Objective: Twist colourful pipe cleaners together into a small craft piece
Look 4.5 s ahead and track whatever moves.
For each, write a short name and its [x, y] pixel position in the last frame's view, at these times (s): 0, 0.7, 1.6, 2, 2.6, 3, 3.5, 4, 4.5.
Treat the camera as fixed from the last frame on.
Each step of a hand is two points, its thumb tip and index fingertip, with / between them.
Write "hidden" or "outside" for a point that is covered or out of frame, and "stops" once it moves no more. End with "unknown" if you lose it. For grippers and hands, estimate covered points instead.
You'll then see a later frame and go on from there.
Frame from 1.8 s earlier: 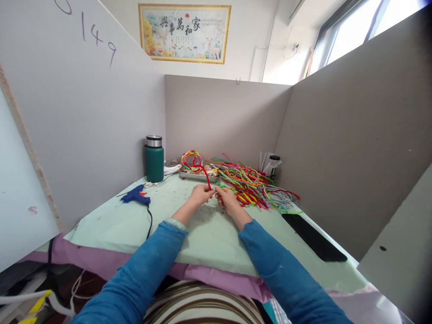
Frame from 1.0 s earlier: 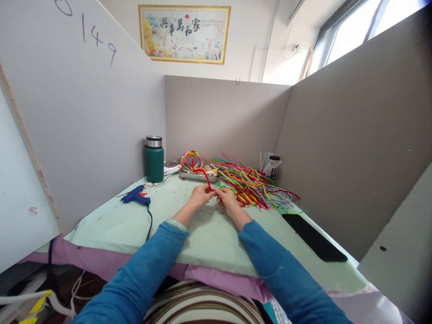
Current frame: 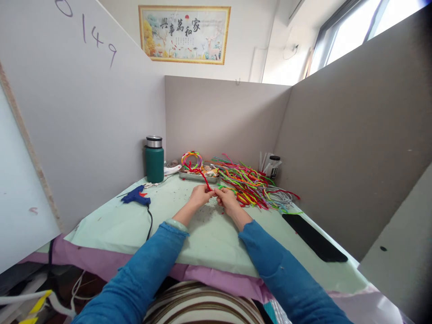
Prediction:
red and green pipe cleaner craft piece: [207, 182] [207, 181] [213, 189] [215, 190] [215, 190] [213, 186] stops

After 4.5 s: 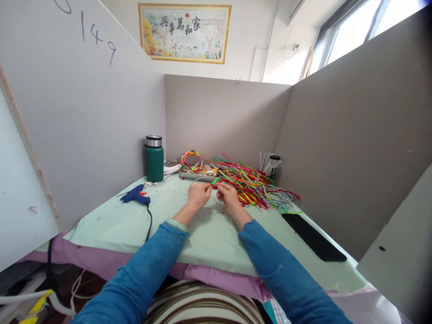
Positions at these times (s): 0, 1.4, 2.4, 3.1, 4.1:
left hand: [211, 187]/[213, 187] [212, 190]/[211, 195] [212, 190]/[211, 196] stops
right hand: [217, 187]/[215, 186] [215, 189]/[213, 188] [216, 188]/[217, 180] [215, 186]/[216, 195] [215, 189]/[219, 193]

